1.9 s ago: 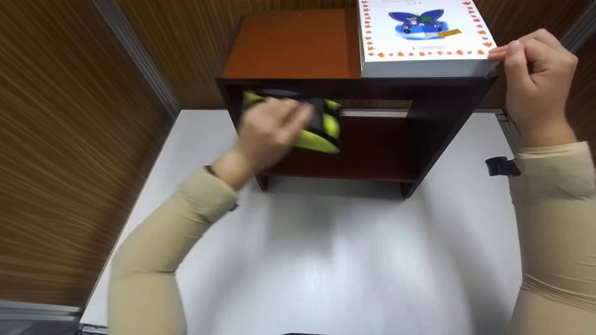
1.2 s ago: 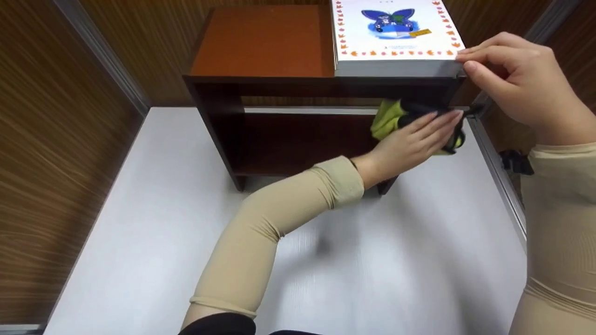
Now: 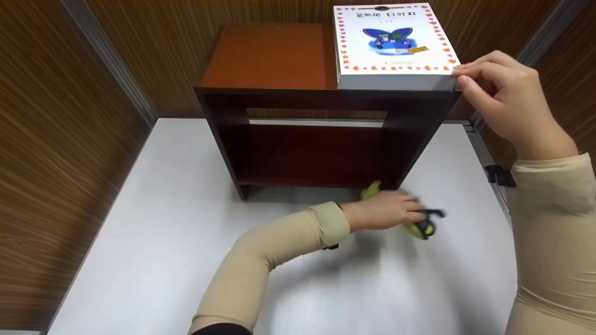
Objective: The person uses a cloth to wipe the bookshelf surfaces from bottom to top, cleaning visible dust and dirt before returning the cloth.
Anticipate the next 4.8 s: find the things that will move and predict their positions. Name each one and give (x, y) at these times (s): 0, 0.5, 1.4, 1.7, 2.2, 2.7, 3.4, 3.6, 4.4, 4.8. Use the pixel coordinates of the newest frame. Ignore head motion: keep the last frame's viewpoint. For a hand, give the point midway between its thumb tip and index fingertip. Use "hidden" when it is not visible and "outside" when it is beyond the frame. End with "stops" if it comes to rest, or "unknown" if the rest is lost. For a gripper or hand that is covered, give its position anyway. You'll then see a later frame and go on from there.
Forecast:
yellow-green and dark gray cloth: (400, 210) (456, 115) (410, 148) (398, 168) (384, 194) (375, 210) (368, 217) (373, 213) (337, 177) (271, 176)
left hand: (421, 215) (495, 135) (443, 159) (428, 178) (411, 200) (401, 212) (387, 217) (398, 221) (348, 199) (278, 192)

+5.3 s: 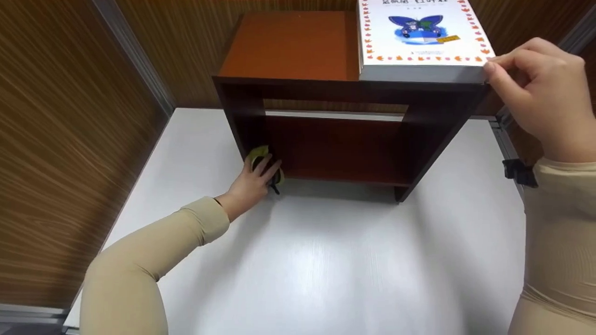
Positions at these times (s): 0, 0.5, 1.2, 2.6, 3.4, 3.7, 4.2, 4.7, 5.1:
yellow-green and dark gray cloth: (266, 166) (280, 166) (348, 169) (379, 174) (312, 175) (275, 182) (274, 164) (240, 81) (255, 75)
left hand: (266, 186) (283, 183) (350, 186) (406, 189) (335, 192) (298, 189) (271, 157) (254, 75) (296, 84)

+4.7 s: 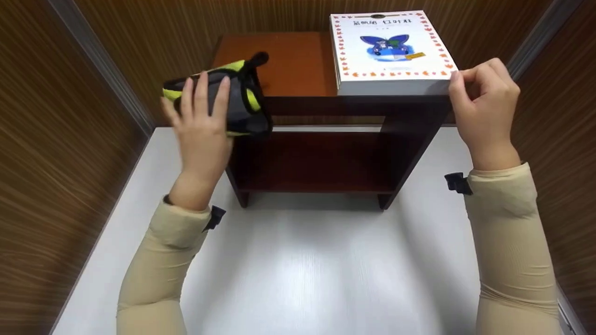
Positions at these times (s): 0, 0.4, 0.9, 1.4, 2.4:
yellow-green and dark gray cloth: (222, 100) (237, 94) (293, 94) (389, 110) hidden
left hand: (235, 93) (277, 101) (323, 99) (407, 130) unknown

